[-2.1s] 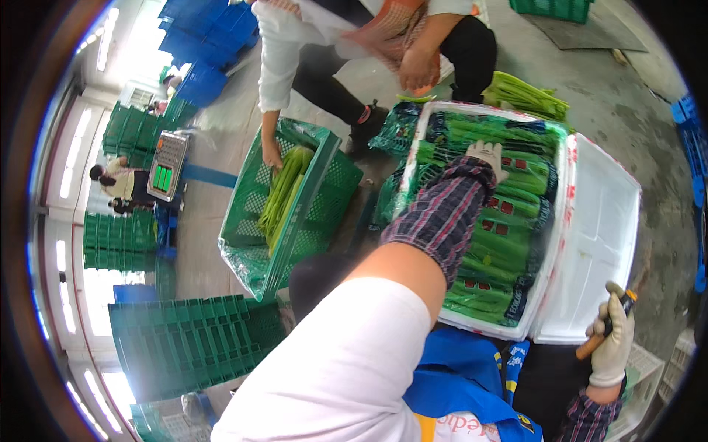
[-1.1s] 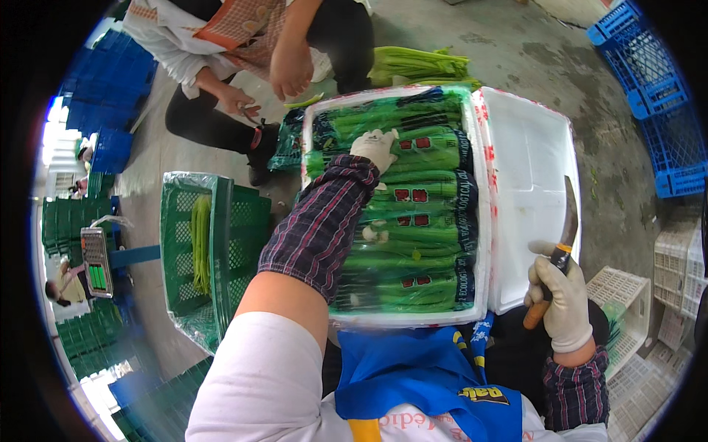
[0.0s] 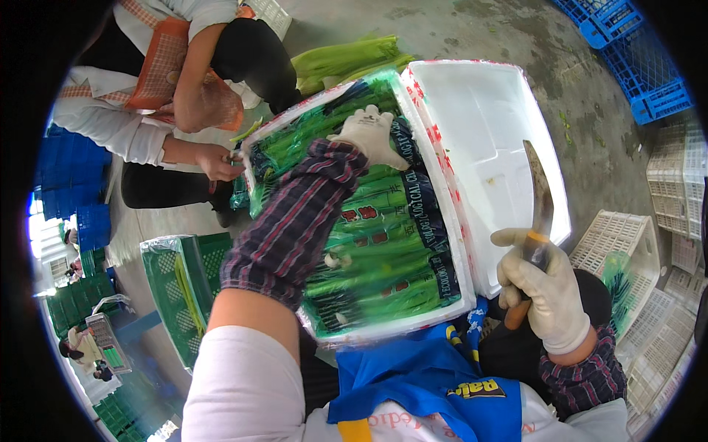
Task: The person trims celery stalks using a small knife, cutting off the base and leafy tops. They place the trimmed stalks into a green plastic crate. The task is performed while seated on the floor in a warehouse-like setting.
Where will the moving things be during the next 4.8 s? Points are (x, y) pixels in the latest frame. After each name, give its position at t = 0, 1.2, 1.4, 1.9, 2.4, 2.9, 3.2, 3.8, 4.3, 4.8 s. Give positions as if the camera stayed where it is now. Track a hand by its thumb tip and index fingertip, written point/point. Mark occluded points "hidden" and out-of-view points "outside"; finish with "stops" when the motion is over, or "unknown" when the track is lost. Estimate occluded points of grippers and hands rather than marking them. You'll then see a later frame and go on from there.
small curved knife with wooden handle: (537, 241) (459, 334) (443, 363) (424, 361) (407, 359) (398, 307) (394, 257) (415, 269) (400, 366) (676, 359)
celery bunch: (360, 160) (335, 377) (384, 356) (420, 341) (315, 314) (311, 261) (332, 218) (337, 216) (313, 395) outside
green printed plastic sleeve: (360, 160) (343, 336) (392, 328) (405, 312) (354, 302) (349, 254) (353, 205) (348, 201) (343, 286) (691, 307)
left hand: (402, 167)/(384, 120) (190, 351)/(203, 312) (276, 296)/(290, 281) (357, 296)/(389, 284) (342, 352)/(313, 320) (344, 307)/(328, 305) (369, 291)/(358, 287) (381, 291)/(383, 291) outside/(353, 438) outside
right hand: (509, 256)/(496, 241) (450, 368)/(440, 327) (448, 387)/(428, 353) (421, 371)/(396, 355) (376, 344)/(379, 336) (369, 306)/(375, 297) (378, 268)/(383, 262) (392, 277)/(401, 272) (366, 384)/(374, 352) unknown

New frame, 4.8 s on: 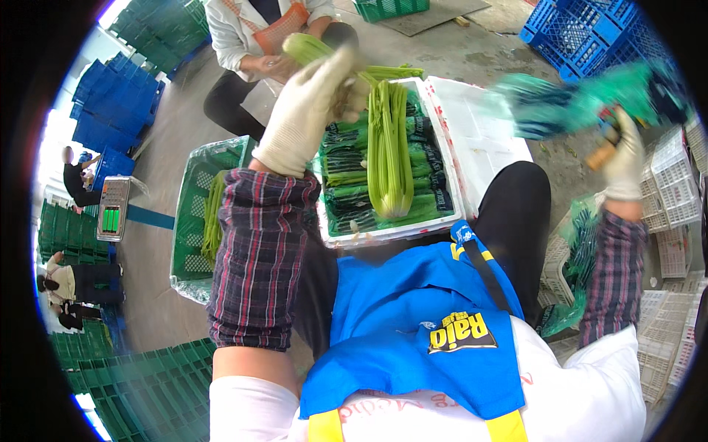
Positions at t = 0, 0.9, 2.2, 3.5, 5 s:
small curved knife with wooden handle: (610, 135) (633, 219) (429, 253) (394, 210) (383, 286)
celery bunch: (389, 152) (378, 163) (281, 175) (337, 304) (340, 317)
green printed plastic sleeve: (586, 102) (587, 249) stops
left hand: (345, 60)/(366, 73) (394, 182)/(354, 175) (307, 204)/(322, 173) (305, 254)/(329, 237) (328, 305)/(351, 267)
right hand: (620, 116)/(610, 119) (626, 213)/(627, 208) (447, 182)/(397, 184) (376, 241)/(385, 235) (393, 282)/(393, 269)

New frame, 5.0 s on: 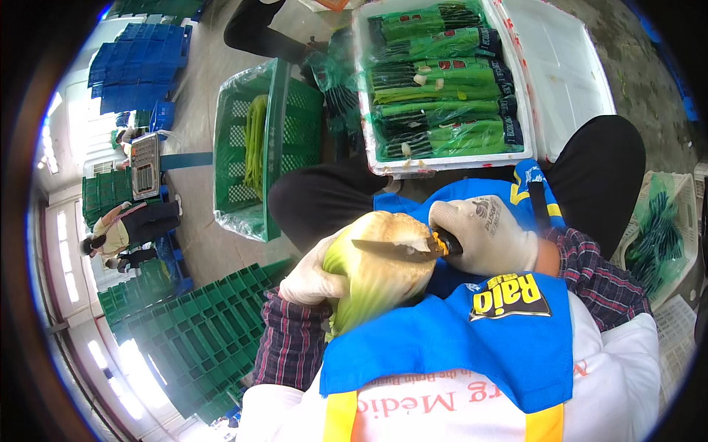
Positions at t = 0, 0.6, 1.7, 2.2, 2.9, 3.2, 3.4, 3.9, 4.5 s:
small curved knife with wooden handle: (426, 248) (451, 197) (430, 247) (425, 248) (427, 245) (430, 209) (437, 204) (424, 250) (441, 183)
right hand: (440, 242)/(441, 227) (458, 207)/(459, 193) (440, 248)/(445, 231) (437, 240)/(442, 222) (436, 237)/(440, 224) (443, 216)/(442, 200) (446, 211)/(447, 196) (436, 235)/(437, 223) (443, 193)/(444, 181)

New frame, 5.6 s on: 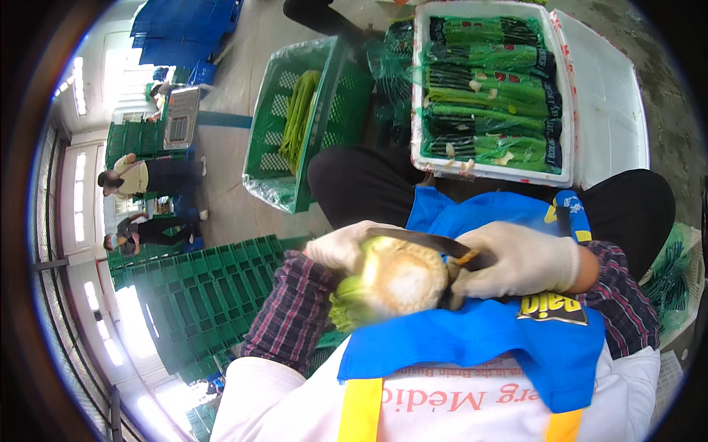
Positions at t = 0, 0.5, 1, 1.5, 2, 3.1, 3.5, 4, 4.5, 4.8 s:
small curved knife with wooden handle: (448, 249) (439, 274) (441, 269) (440, 263) (437, 273) (449, 248) (446, 264) (455, 248) (453, 250) (456, 234)
left hand: (376, 265)/(415, 230) (376, 242)/(421, 241) (380, 241)/(419, 248) (386, 232)/(409, 245) (389, 253)/(421, 250) (397, 251)/(423, 245) (387, 252)/(422, 249) (399, 259)/(423, 250) (394, 255)/(420, 249) (387, 261)/(419, 249)
right hand: (454, 281)/(454, 276) (459, 269)/(462, 244) (459, 260)/(464, 243) (459, 253)/(461, 239) (459, 267)/(458, 247) (466, 255)/(471, 237) (465, 268)/(466, 247) (468, 258)/(471, 242) (465, 256)/(471, 242) (478, 246)/(479, 230)

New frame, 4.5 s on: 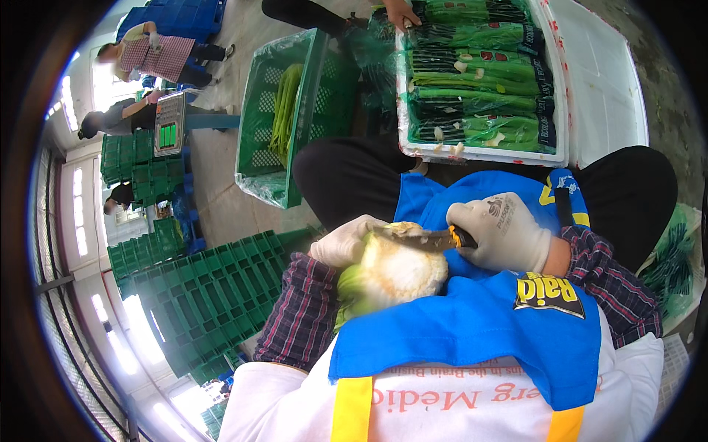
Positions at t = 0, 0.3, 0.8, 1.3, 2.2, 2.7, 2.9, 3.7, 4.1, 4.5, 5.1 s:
small curved knife with wooden handle: (440, 239) (444, 222) (450, 264) (451, 249) (427, 246) (450, 191) (440, 202) (448, 249) (446, 247) (453, 226) (482, 122)
celery bunch: (388, 274) (387, 271) (382, 272) (387, 274) (392, 273) (390, 271) (390, 270) (387, 253) (390, 256) (392, 257) (387, 249)
left hand: (376, 248)/(409, 238) (369, 254)/(406, 239) (364, 254)/(401, 236) (363, 256)/(409, 241) (378, 249)/(412, 234) (375, 242)/(410, 238) (378, 243)/(410, 235) (384, 287)/(410, 187) (389, 290)/(413, 196) (391, 287)/(414, 198) (377, 269)/(404, 183)
right hand: (454, 244)/(459, 230) (468, 233)/(468, 217) (469, 254)/(465, 241) (463, 245)/(469, 234) (448, 237)/(450, 222) (454, 210)/(440, 188) (440, 212)/(427, 202) (457, 246)/(458, 229) (457, 243)/(458, 229) (460, 229)/(461, 218) (488, 139)/(490, 128)

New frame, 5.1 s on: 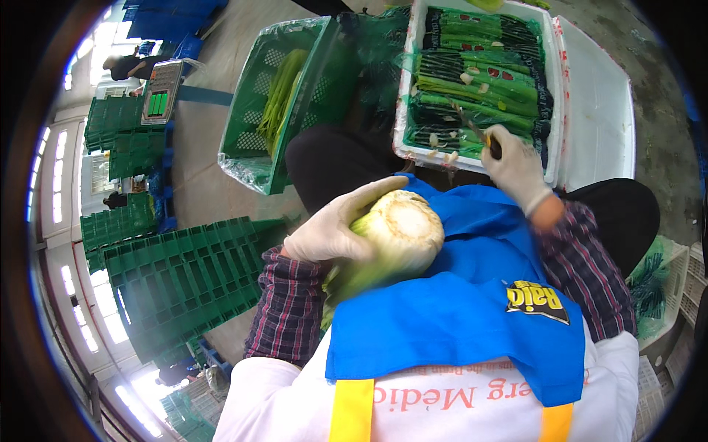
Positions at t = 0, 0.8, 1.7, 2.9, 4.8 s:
small curved knife with wooden handle: (482, 135) hidden hidden (377, 158) hidden
celery bunch: (385, 245) (354, 262) (230, 120) (297, 95) (405, 64)
left hand: (379, 265)/(404, 182) (328, 324)/(338, 322) (173, 274)/(174, 179) (268, 104)/(300, 72) (420, 146)/(388, 82)
right hand: (487, 152)/(490, 141) (408, 249)/(364, 179) (439, 73)/(373, 108) (294, 87)/(332, 73) (400, 96)/(382, 62)

